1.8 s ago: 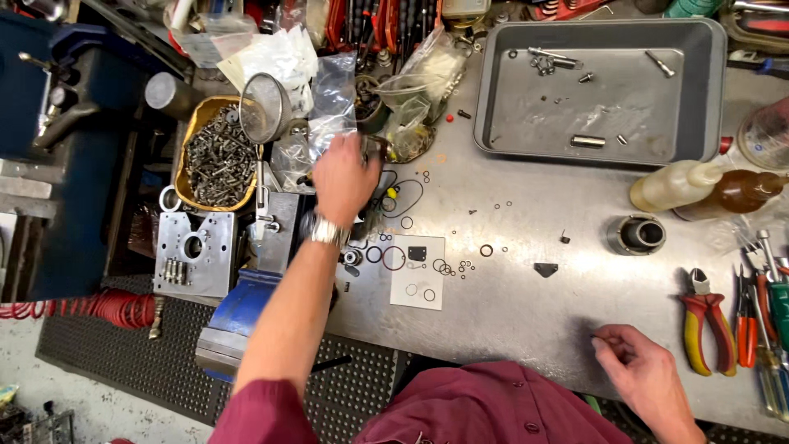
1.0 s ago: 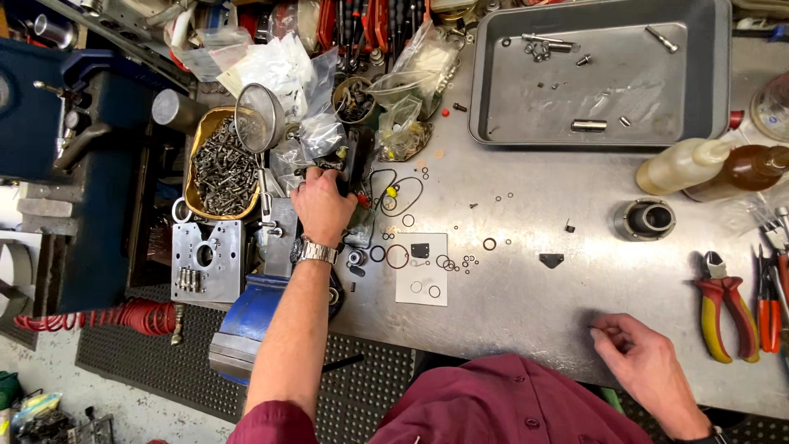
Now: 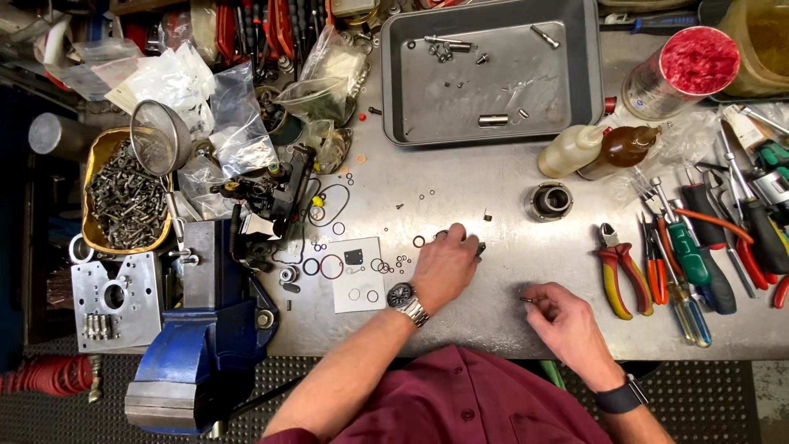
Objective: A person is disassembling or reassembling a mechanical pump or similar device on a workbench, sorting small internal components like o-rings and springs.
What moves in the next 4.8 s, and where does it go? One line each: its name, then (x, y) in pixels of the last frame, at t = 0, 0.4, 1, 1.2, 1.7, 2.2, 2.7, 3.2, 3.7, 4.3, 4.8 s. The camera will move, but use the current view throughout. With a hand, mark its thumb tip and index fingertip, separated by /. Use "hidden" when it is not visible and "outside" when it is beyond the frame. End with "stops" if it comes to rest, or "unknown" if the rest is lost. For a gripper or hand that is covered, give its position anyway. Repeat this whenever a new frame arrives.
small black triangular plate: (480, 248) (460, 250) (457, 244) (456, 226) (450, 224) stops
long dark metal bracket: (293, 187) (293, 187) (293, 187) (293, 187) (293, 187) (293, 187) (293, 187) (293, 187) (293, 187) (292, 195) (319, 192)
left hand: (476, 258)/(467, 246) (466, 255)/(464, 253) (461, 242)/(463, 239) (459, 241)/(464, 227) (439, 303)/(457, 294) (420, 308)/(427, 299) (377, 294)/(387, 313) (350, 316)/(349, 330) (307, 260)/(317, 258) (275, 242)/(249, 225) (262, 236)/(256, 231)
right hand: (531, 310)/(524, 300) (538, 310)/(536, 302) (539, 312)/(536, 305) (543, 313)/(537, 305) (533, 302)/(528, 295) (515, 310)/(511, 307) (408, 198)/(411, 172) (382, 187)/(394, 166) (316, 131)/(329, 132) (296, 194)/(297, 187) (346, 169)/(340, 166)

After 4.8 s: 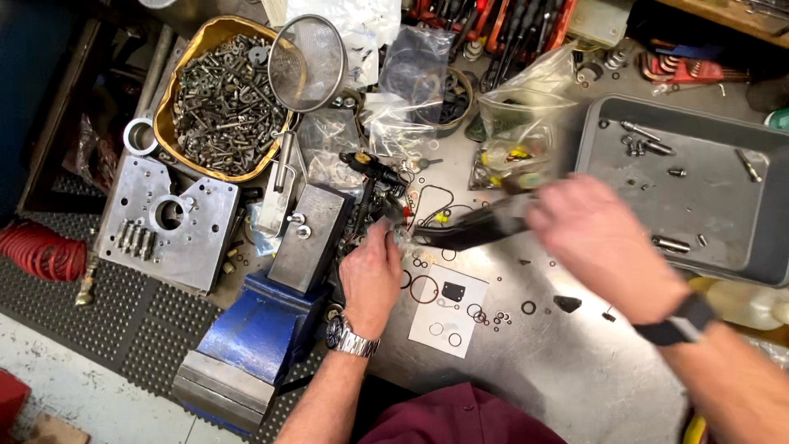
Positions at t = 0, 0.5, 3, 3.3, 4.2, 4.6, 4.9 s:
long dark metal bracket: (487, 224) (697, 148) (701, 175) stops
black valve with cable and connector: (376, 171) (376, 171) (376, 171) (376, 171) (396, 168) (418, 159) (443, 152)
left hand: (393, 237)/(388, 227) (388, 226)/(389, 215) (382, 353)/(376, 333) (404, 389)/(405, 382) (382, 179)/(373, 171) (410, 179)/(397, 193) (421, 171)/(395, 200)
right hand: (544, 224)/(541, 217) (738, 179)/(759, 158) unknown

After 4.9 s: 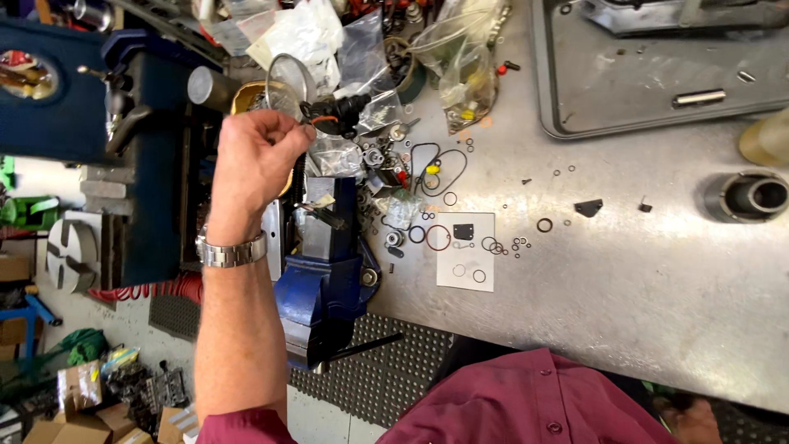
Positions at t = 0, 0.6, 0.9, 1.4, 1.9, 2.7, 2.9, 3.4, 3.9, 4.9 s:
black valve with cable and connector: (338, 115) (444, 86) (518, 47) (624, 11) outside stops
clear bag of washers and yellow caps: (470, 96) (470, 96) (470, 96) (470, 96) (476, 107) (486, 126) (502, 176) (416, 129) stops
clear bag of green o-rings: (451, 39) (451, 39) (451, 39) (451, 39) (451, 39) (451, 39) (451, 39) (451, 39) (436, 76) (458, 80)
left hand: (309, 133)/(288, 159) (417, 96)/(403, 115) (494, 53)/(477, 73) (603, 6)/(582, 13) outside (422, 247)/(425, 245) (424, 246)/(428, 245) (427, 245)/(430, 242) (434, 234)/(439, 231) (441, 250)/(443, 246)
right hand: (656, 408)/(674, 402) (667, 410)/(665, 416) (667, 417)/(679, 439) (674, 424)/(679, 426) (706, 405)/(721, 410) (483, 106)/(480, 112) (465, 140)/(473, 141) (423, 55)/(434, 4) (404, 61)/(405, 53) (570, 168)/(564, 167)

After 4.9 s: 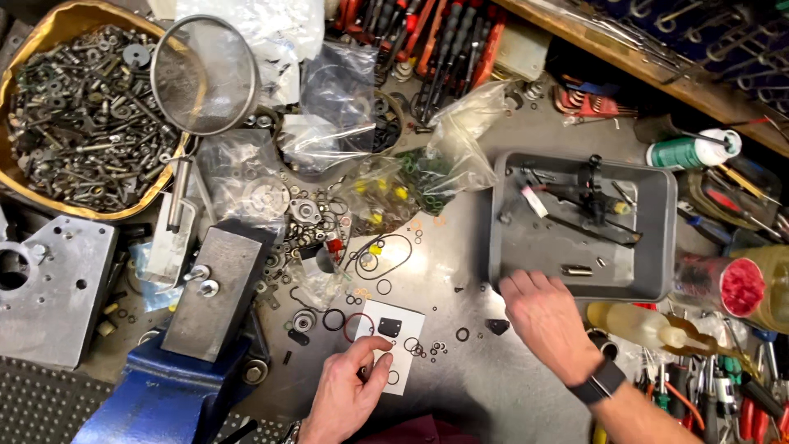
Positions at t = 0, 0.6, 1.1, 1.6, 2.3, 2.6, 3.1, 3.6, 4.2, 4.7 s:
long dark metal bracket: (589, 220) (589, 220) (587, 188) (627, 246) (677, 242) (682, 211) (620, 175) (612, 188) stops
black valve with cable and connector: (592, 195) (592, 195) (592, 195) (592, 195) (593, 197) (597, 217) (600, 225) (599, 218) stops
left hand: (388, 360)/(389, 353) (402, 364)/(402, 356) (479, 371)/(476, 364) (522, 329)/(517, 319) (554, 200)/(544, 196) (561, 224)/(554, 216) (570, 214)/(558, 225) (595, 235)/(593, 231) (612, 353)/(636, 322) outside
right hand: (519, 301)/(516, 300) (574, 242)/(570, 239) (639, 222)/(623, 212) (692, 247)/(690, 261) (754, 271)/(739, 276) (757, 242)/(766, 257) (681, 197)/(685, 207) (774, 256)/outside (649, 411)/(642, 395) (558, 382)/(562, 357)

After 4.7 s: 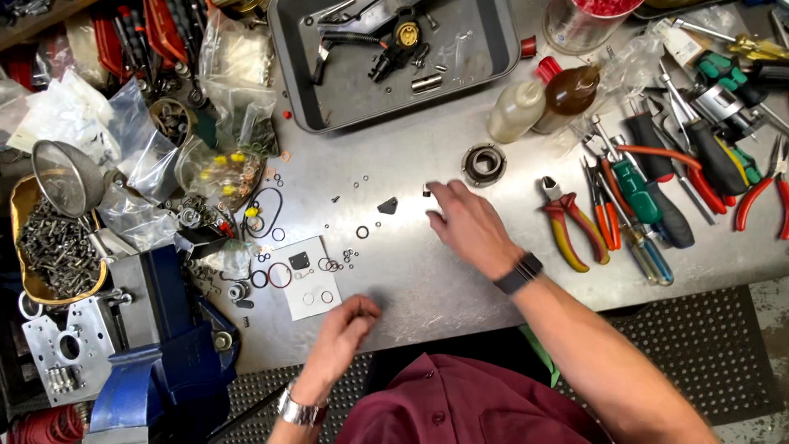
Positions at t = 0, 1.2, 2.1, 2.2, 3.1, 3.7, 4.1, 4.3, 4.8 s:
green cloth: (540, 352) (540, 352) (540, 352) (540, 352) (540, 352) (458, 406) (518, 352) (537, 401) (536, 393)
left hand: (368, 318)/(380, 318) (340, 415)/(345, 411) (334, 420)/(349, 409) (332, 423)/(352, 413) (301, 390)/(299, 396) (442, 425)/(441, 403) (367, 417)/(373, 416) (346, 410)/(359, 404) (281, 404)/(300, 364)
right hand: (430, 217)/(429, 192) (368, 193)/(364, 203) (526, 413)/(531, 404) (522, 408)/(527, 397) (517, 387)/(517, 385) (461, 414)/(457, 411) (529, 360)/(541, 353) (533, 379)/(547, 393) (525, 373)/(536, 391)

